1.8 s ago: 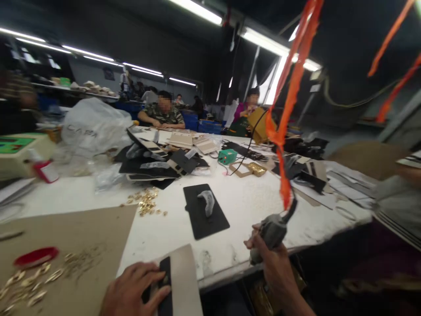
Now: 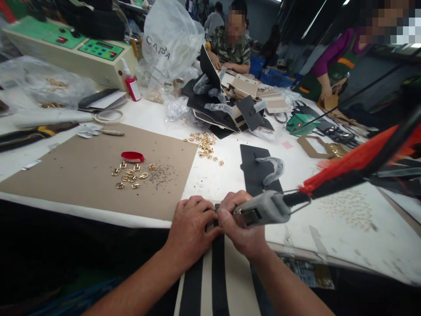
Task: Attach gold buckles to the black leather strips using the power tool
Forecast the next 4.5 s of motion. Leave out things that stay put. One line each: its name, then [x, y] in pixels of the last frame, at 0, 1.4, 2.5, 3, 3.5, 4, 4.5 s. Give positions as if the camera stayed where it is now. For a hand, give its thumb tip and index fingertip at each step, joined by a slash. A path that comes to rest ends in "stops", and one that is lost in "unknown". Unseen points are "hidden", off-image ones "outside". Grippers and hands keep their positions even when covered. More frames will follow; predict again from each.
grey electric screwdriver: [262, 211] [315, 238] [344, 255] stops
black and beige striped leather panel: [217, 272] [214, 287] [208, 285] [251, 313] [248, 292] [241, 310] [245, 284]
left hand: [215, 224]/[217, 226] [221, 231]/[220, 223] [223, 292]/[212, 246] [226, 286]/[218, 256] [251, 284]/[238, 250] [241, 279]/[246, 261] [237, 244]/[239, 227]
right hand: [218, 211]/[229, 217] [307, 236]/[295, 230] outside/[193, 290] [291, 312]/[288, 289] [263, 277]/[260, 276] [252, 284]/[238, 283] [286, 252]/[274, 224]

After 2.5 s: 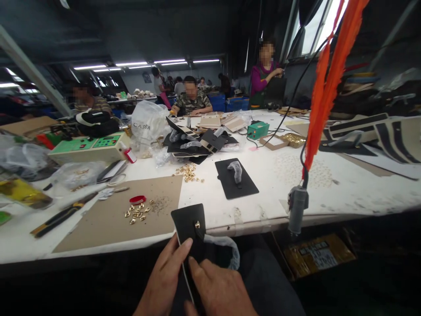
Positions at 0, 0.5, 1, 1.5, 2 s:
black and beige striped leather panel: [192, 250] [210, 247] [209, 239] [209, 252] [215, 242]
left hand: [190, 238]/[191, 228] [194, 238]/[195, 232] [203, 229]/[207, 224] [201, 231]/[213, 229] [201, 217]/[208, 211]
right hand: [187, 297]/[187, 260] [225, 235]/[223, 225] [219, 230]/[213, 228] [215, 237]/[209, 242] [234, 214]/[235, 204]

